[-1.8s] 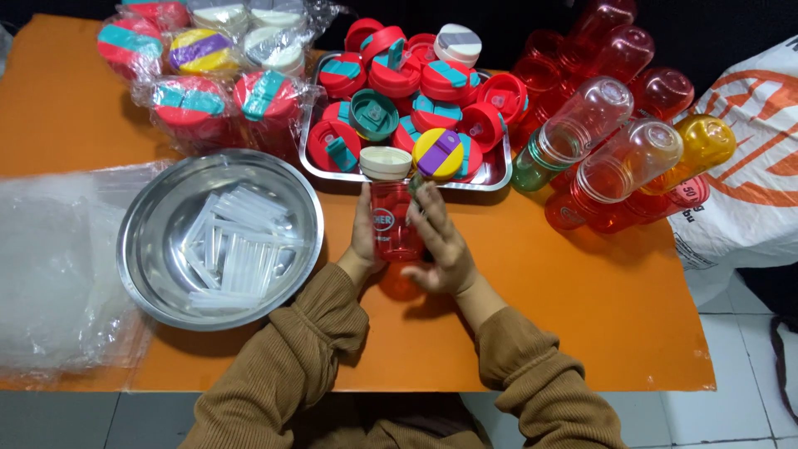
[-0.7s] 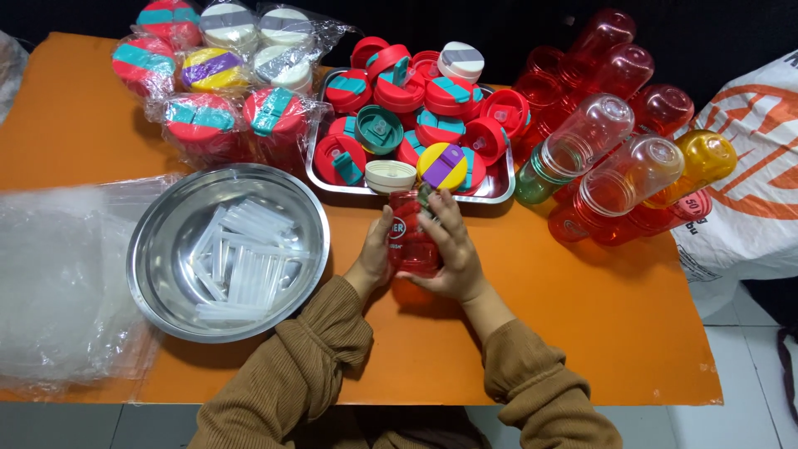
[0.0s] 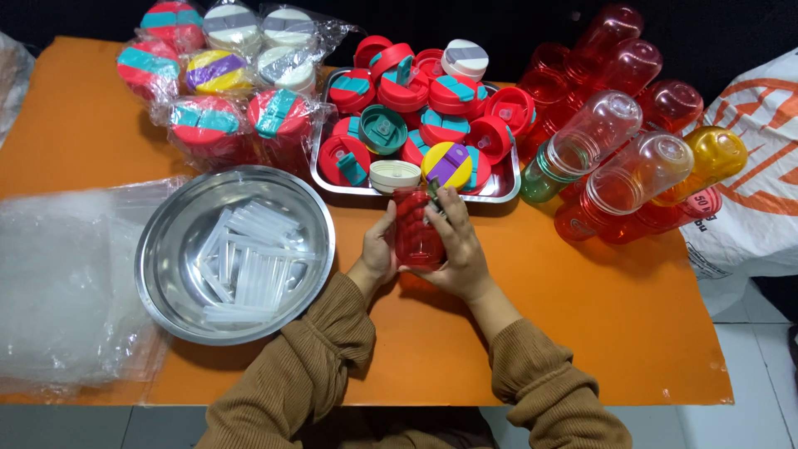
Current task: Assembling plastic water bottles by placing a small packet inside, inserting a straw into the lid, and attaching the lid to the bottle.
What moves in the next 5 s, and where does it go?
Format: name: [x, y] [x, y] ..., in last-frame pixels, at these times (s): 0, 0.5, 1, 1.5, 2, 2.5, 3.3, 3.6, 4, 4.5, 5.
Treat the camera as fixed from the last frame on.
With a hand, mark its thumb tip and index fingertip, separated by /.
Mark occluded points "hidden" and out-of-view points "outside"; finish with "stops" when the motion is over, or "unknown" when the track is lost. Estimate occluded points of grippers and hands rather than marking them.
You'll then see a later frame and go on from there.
red translucent plastic bottle: [418, 228] [412, 231] [414, 220] [419, 229] [413, 222] [406, 212] [413, 233] [392, 219] [408, 230] [410, 230] [412, 219]
small green patterned cloth: [433, 195] [406, 219] [399, 233] [439, 193] [401, 223] [396, 226] [423, 208] [413, 211] [434, 196] [425, 211] [405, 230]
left hand: [391, 198]/[424, 194] [395, 199]/[438, 199] [387, 189]/[435, 208] [391, 196]/[435, 203] [392, 201]/[427, 216] [391, 198]/[408, 190] [396, 206]/[432, 208] [359, 194]/[414, 191] [372, 198]/[424, 195] [380, 201]/[416, 198] [384, 202]/[427, 201]
right hand: [396, 264]/[422, 208] [392, 271]/[395, 243] [401, 268]/[388, 258] [396, 261]/[425, 206] [404, 260]/[392, 251] [383, 274]/[387, 252] [419, 269]/[408, 228] [407, 287]/[398, 234] [437, 265]/[421, 215] [428, 270]/[409, 227] [406, 275]/[390, 249]

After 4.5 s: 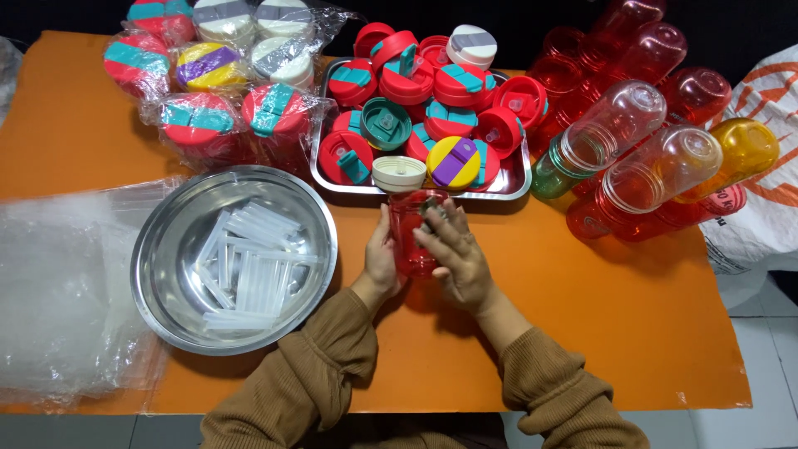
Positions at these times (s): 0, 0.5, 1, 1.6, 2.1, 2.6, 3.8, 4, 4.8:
small green patterned cloth: [431, 215] [411, 235] [405, 236] [403, 242] [408, 236] [434, 213] [454, 206] [411, 234] [403, 237]
left hand: [385, 203]/[422, 200] [389, 205]/[433, 203] [386, 199]/[432, 202] [367, 204]/[422, 199] [369, 202]/[424, 204] [390, 204]/[436, 199] [390, 203]/[436, 203] [378, 198]/[432, 205] [399, 197]/[413, 222]
right hand: [436, 277]/[415, 231] [412, 282]/[395, 255] [397, 278]/[385, 255] [397, 297]/[385, 266] [409, 312]/[393, 265] [430, 286]/[413, 238] [447, 277]/[440, 219] [401, 299]/[391, 260] [407, 309]/[391, 265]

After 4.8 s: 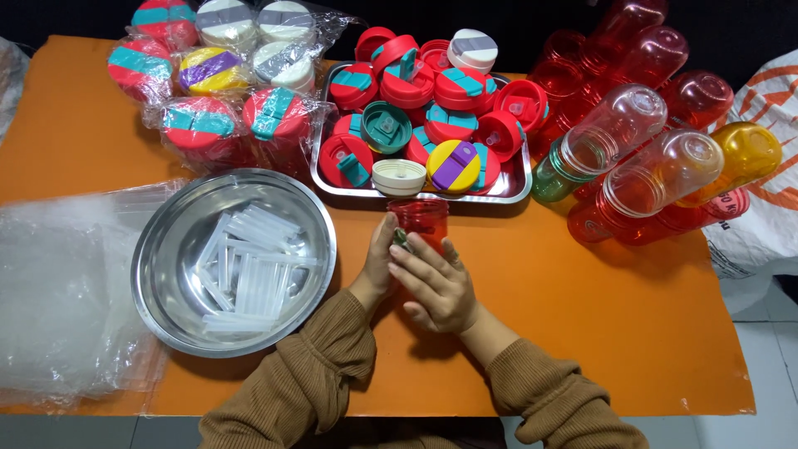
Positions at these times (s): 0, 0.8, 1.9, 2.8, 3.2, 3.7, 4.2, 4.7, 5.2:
red translucent plastic bottle: [419, 229] [415, 235] [429, 250] [443, 260] [435, 251] [419, 221] [397, 218] [406, 220] [418, 225]
small green patterned cloth: [401, 238] [419, 219] [462, 253] [446, 288] [441, 301] [467, 241] [420, 231] [434, 228] [456, 242]
left hand: [397, 198]/[411, 223] [398, 215]/[416, 211] [409, 240]/[429, 195] [430, 252]/[448, 221] [424, 245]/[433, 202] [424, 227]/[398, 199] [352, 202]/[415, 199] [368, 197]/[422, 202] [397, 219]/[411, 193]
right hand: [405, 311]/[389, 266] [412, 288]/[403, 244] [483, 266]/[454, 201] [485, 220]/[430, 229] [485, 212]/[431, 240] [445, 249]/[462, 200] [430, 262]/[415, 246] [434, 267]/[427, 239] [466, 253]/[453, 227]

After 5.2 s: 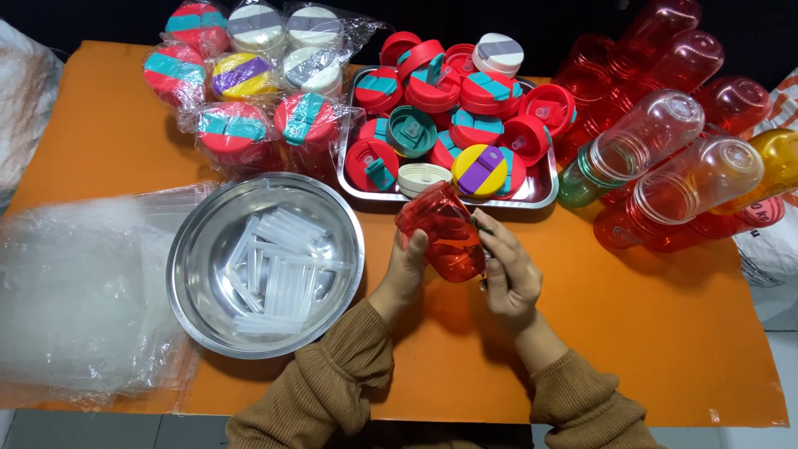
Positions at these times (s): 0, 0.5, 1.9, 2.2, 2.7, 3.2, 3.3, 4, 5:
red translucent plastic bottle: [441, 232] [427, 228] [438, 243] [435, 240] [435, 240] [436, 238] [436, 237] [437, 234] [441, 250]
small green patterned cloth: [483, 249] [496, 260] [465, 220] [463, 223] [469, 228] [471, 225] [468, 224] [447, 220] [469, 230]
left hand: [422, 226]/[434, 200] [380, 208]/[430, 191] [395, 221]/[427, 197] [409, 218]/[425, 195] [409, 218]/[422, 195] [414, 217]/[417, 196] [413, 216]/[416, 196] [424, 222]/[412, 198] [431, 236]/[433, 209]
right hand: [493, 261]/[479, 234] [511, 241]/[502, 239] [471, 219]/[467, 218] [464, 224]/[464, 221] [464, 227]/[463, 220] [467, 222]/[469, 219] [461, 225]/[463, 220] [452, 230]/[441, 229] [466, 236]/[468, 232]

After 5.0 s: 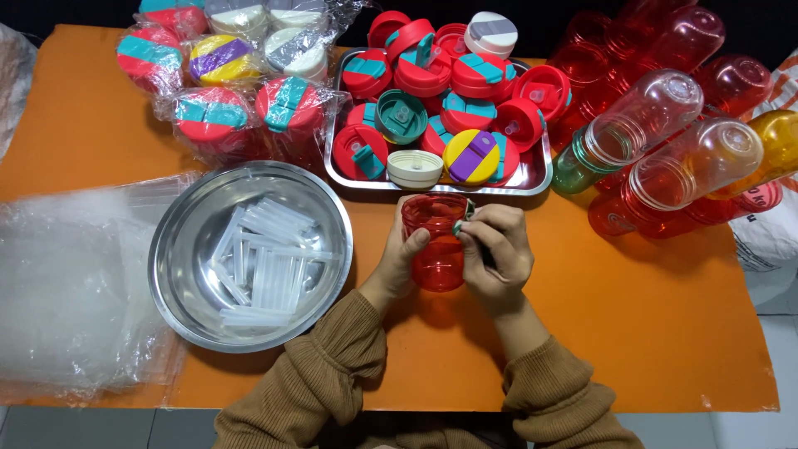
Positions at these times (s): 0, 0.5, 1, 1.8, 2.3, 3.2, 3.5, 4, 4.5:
red translucent plastic bottle: [436, 241] [439, 235] [435, 236] [432, 247] [433, 247] [430, 241] [444, 236] [444, 234] [430, 225]
small green patterned cloth: [465, 221] [473, 212] [465, 210] [466, 216] [477, 212] [470, 204] [482, 206] [494, 220] [455, 204]
left hand: [426, 227]/[428, 198] [416, 217]/[434, 184] [423, 213]/[428, 183] [404, 215]/[445, 192] [398, 204]/[436, 189] [387, 200]/[439, 189] [433, 227]/[438, 186] [442, 236]/[428, 183] [451, 232]/[412, 179]
right hand: [462, 228]/[464, 223] [472, 213]/[473, 211] [466, 214]/[464, 215] [469, 221]/[465, 224] [479, 213]/[479, 215] [476, 208]/[472, 209] [488, 212]/[486, 208] [494, 210]/[499, 207] [459, 216]/[453, 215]

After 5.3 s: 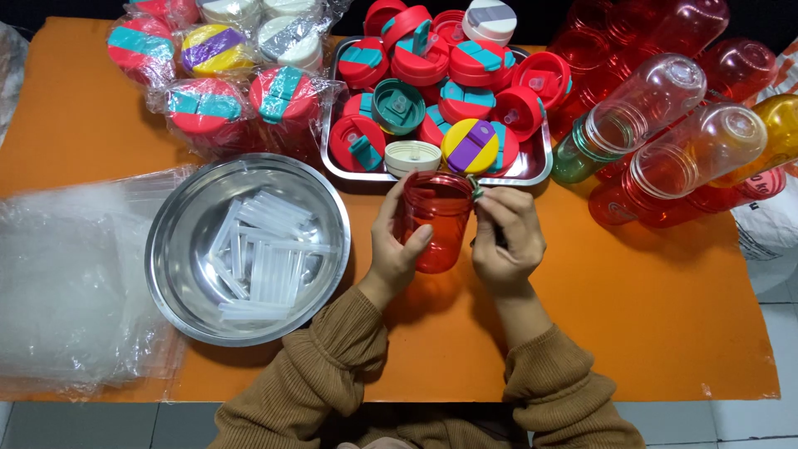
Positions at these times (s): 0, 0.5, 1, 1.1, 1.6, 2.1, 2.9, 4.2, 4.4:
red translucent plastic bottle: [436, 222] [433, 220] [439, 226] [446, 231] [427, 217] [449, 258] [445, 225] [432, 214] [428, 209]
small green patterned cloth: [476, 192] [462, 193] [466, 201] [474, 205] [448, 213] [485, 245] [513, 220] [467, 239] [456, 219]
left hand: [434, 228]/[414, 170] [449, 228]/[410, 170] [458, 253]/[430, 180] [460, 262]/[440, 185] [454, 248]/[409, 170] [442, 285]/[436, 171] [468, 263]/[422, 169] [465, 245]/[414, 171] [453, 237]/[403, 175]
right hand: [482, 198]/[477, 198] [468, 211]/[460, 204] [487, 213]/[470, 205] [490, 206]/[476, 202] [461, 227]/[448, 222] [504, 231]/[459, 215] [503, 194]/[535, 187] [471, 228]/[454, 211] [468, 213]/[453, 200]

